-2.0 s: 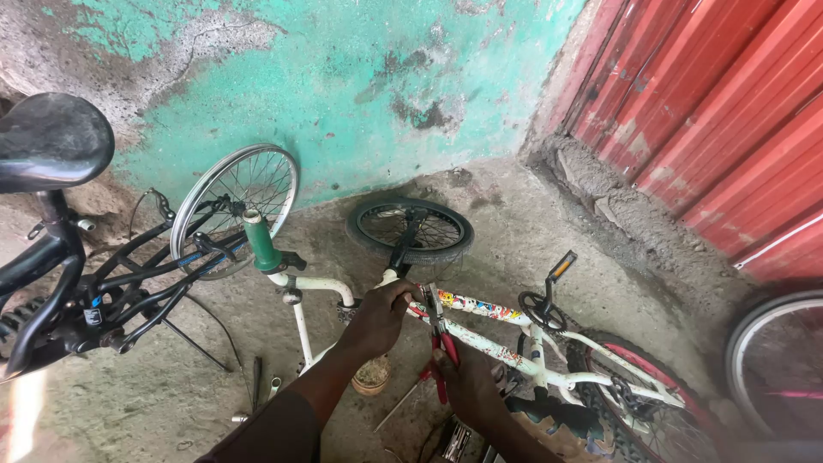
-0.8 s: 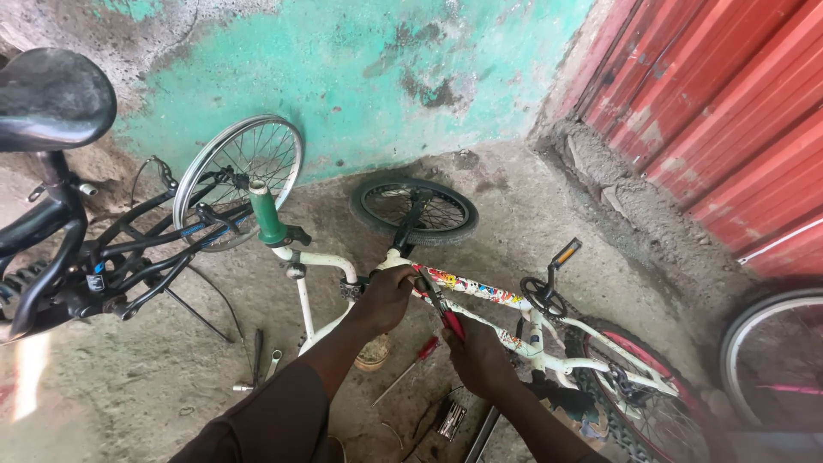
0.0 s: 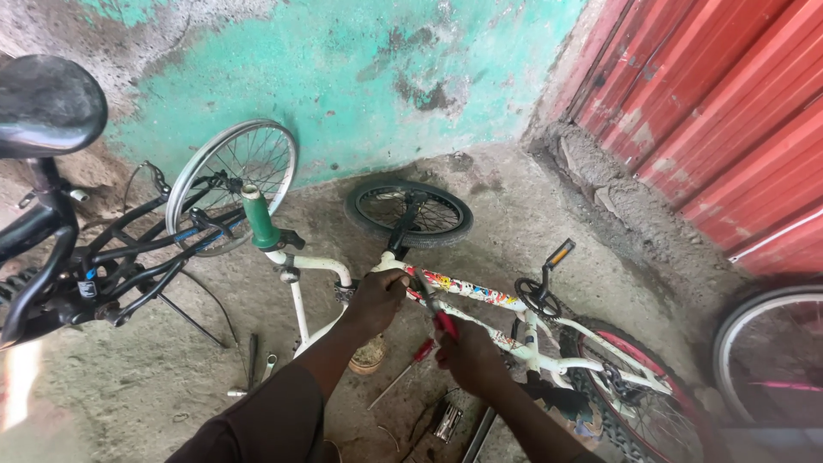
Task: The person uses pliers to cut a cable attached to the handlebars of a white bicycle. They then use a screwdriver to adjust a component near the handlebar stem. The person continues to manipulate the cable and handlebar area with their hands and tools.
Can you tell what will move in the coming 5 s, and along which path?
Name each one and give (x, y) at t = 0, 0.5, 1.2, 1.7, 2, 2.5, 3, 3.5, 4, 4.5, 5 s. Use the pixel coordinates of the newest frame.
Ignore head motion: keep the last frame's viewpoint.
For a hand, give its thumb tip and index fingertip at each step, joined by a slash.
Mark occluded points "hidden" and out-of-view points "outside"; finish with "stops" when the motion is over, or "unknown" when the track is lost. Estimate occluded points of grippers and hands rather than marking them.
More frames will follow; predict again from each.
red-handled pliers: (435, 310) (447, 312) (446, 311) (442, 309) (436, 310) (437, 309) (442, 312) (440, 311) (490, 283) (475, 287) (483, 286)
thin metal cable: (410, 278) (409, 285) (415, 282) (412, 287) (409, 275) (411, 274) (415, 280) (411, 273) (429, 262) (449, 251) (449, 253)
left hand: (405, 282)/(415, 288) (405, 288)/(411, 292) (405, 282)/(410, 286) (405, 290)/(413, 290) (407, 279)/(409, 284) (407, 278)/(410, 282) (410, 284)/(407, 289) (408, 279)/(411, 284) (406, 268)/(404, 278) (447, 256)/(452, 262) (438, 257)/(436, 271)
right hand: (440, 334)/(433, 340) (456, 332)/(453, 324) (455, 332)/(447, 320) (448, 333)/(451, 346) (444, 335)/(448, 345) (442, 333)/(442, 345) (450, 334)/(450, 344) (442, 334)/(441, 343) (481, 309)/(483, 302) (474, 310)/(477, 296) (478, 316)/(479, 309)

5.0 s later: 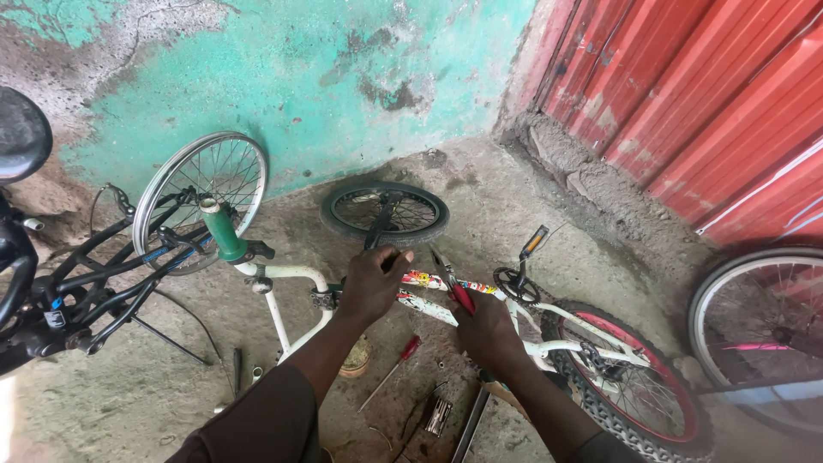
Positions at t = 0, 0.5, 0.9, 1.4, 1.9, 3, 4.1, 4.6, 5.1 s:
red-handled pliers: (453, 283) (438, 298) (449, 304) (446, 302) (446, 298) (444, 306) stops
thin metal cable: (417, 253) (413, 264) (417, 275) (416, 267) (417, 269) (413, 271) (413, 268) (414, 269) (417, 274)
left hand: (405, 258)/(405, 273) (405, 267)/(409, 266) (405, 276)/(403, 279) (407, 267)/(404, 271) (405, 270)/(404, 272) (406, 278)/(402, 277) (405, 267)/(402, 265) stops
right hand: (450, 313)/(451, 306) (440, 318)/(432, 320) (455, 331)/(459, 307) (446, 321)/(438, 330) (447, 320)/(448, 332) (453, 325)/(457, 328) (441, 327)/(435, 334) (440, 322)/(429, 331) (444, 332)/(442, 343)

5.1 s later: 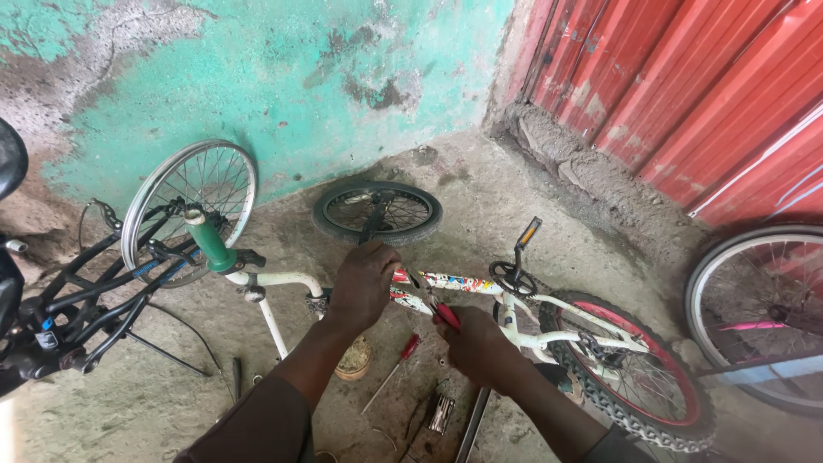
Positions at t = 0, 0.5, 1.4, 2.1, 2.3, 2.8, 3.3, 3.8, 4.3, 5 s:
red-handled pliers: (436, 306) (467, 285) (439, 295) (444, 289) (447, 290) (445, 290) (452, 289) (466, 297) (479, 321) (475, 306)
thin metal cable: (409, 270) (414, 261) (423, 245) (443, 230) (441, 237) (428, 240) (426, 253) (444, 236) (465, 266) (458, 236)
left hand: (398, 267)/(397, 269) (377, 252)/(375, 255) (406, 262)/(411, 274) (410, 265)/(419, 271) (407, 263)/(421, 272) (408, 260)/(416, 272) (407, 259)/(423, 268) (420, 256)/(428, 260) (438, 293)/(447, 295) (433, 276)/(445, 283)
right hand: (439, 327)/(438, 338) (462, 310)/(460, 312) (445, 314)/(445, 312) (445, 312)/(447, 317) (449, 308)/(449, 310) (447, 314)/(447, 317) (449, 313)/(447, 306) (464, 324)/(461, 327) (483, 357)/(475, 369) (475, 338)/(468, 330)

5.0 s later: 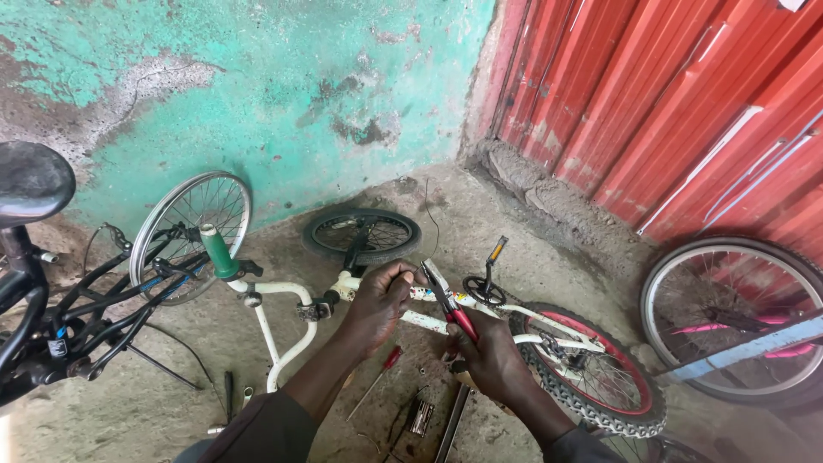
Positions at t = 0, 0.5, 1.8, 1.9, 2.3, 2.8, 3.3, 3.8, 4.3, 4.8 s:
left hand: (413, 279)/(423, 285) (406, 281)/(411, 292) (404, 270)/(408, 277) (403, 270)/(410, 277) (404, 275)/(412, 281) (410, 274)/(413, 277) (406, 276)/(408, 283) (414, 274)/(423, 280) (411, 273)/(420, 288) (409, 274)/(421, 290)
right hand: (448, 330)/(444, 326) (449, 322)/(451, 297) (443, 326)/(441, 326) (441, 327)/(439, 322) (442, 326)/(437, 318) (439, 325)/(430, 317) (454, 315)/(451, 309) (443, 318)/(444, 322) (441, 322)/(442, 322) (442, 325)/(444, 323)

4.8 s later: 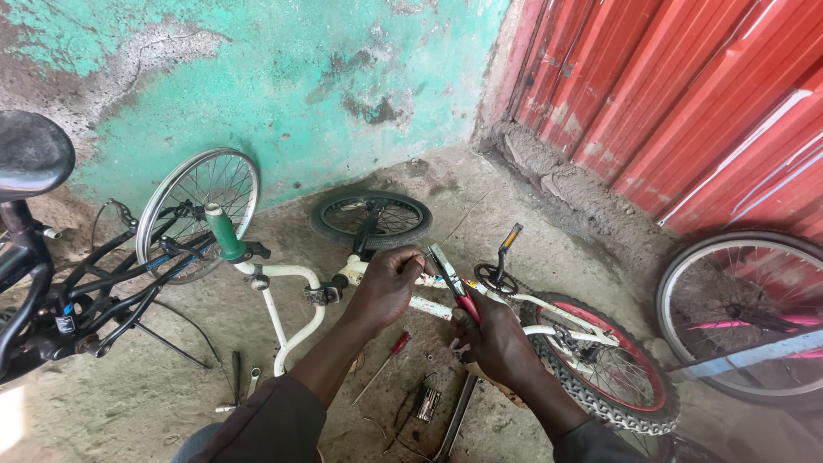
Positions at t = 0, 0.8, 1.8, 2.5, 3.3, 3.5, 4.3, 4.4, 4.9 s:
red-handled pliers: (458, 289) (455, 292) (451, 291) (453, 290) (459, 288) (464, 288) (494, 294) (499, 297) (505, 303)
thin metal cable: (445, 237) (444, 238) (437, 238) (445, 240) (438, 247) (433, 256) (456, 283) stops
left hand: (422, 262)/(434, 278) (417, 264)/(422, 271) (415, 266)/(418, 266) (418, 264)/(419, 259) (418, 267)/(426, 274) (410, 266)/(422, 261) (444, 293)/(451, 306) stops
right hand: (455, 315)/(456, 313) (453, 325)/(461, 296) (446, 315)/(447, 320) (453, 308)/(456, 314) (459, 313)/(455, 318) (462, 312)/(461, 313) (464, 286)/(466, 297) (466, 288)/(468, 301) (470, 290)/(469, 294)

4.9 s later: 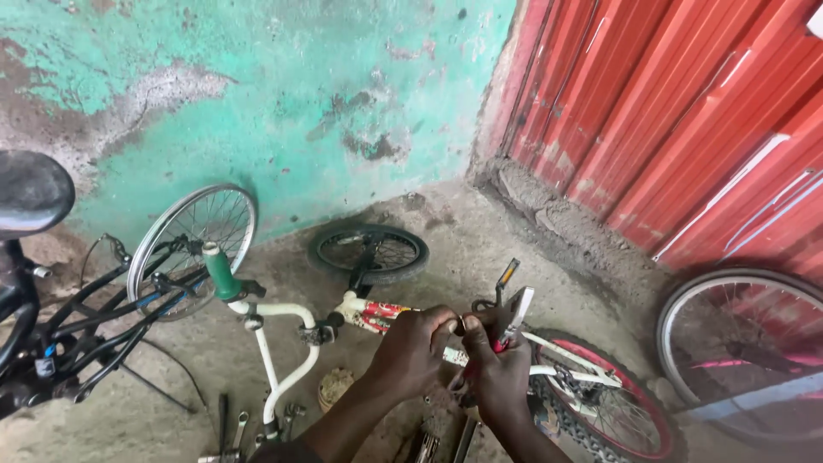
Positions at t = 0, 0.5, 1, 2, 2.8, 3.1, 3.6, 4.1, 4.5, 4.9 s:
red-handled pliers: (503, 337) (503, 321) (510, 322) (508, 327) (507, 344) (490, 334) (484, 336) (491, 336) (469, 339) (492, 344)
left hand: (445, 331)/(451, 335) (450, 315)/(450, 321) (452, 324)/(445, 338) (452, 332)/(449, 334) (422, 299)/(432, 311) (450, 327)/(449, 346) (449, 332)/(444, 352) (442, 320)/(442, 338) (435, 316)/(434, 335) (436, 313)/(439, 329)
right hand: (468, 324)/(467, 328) (475, 309)/(474, 320) (491, 305)/(478, 314) (489, 316)/(474, 318) (506, 320)/(490, 322) (469, 325)/(465, 337) (464, 322)/(461, 338) (478, 316)/(468, 326) (461, 327)/(451, 335) (491, 317)/(473, 333)

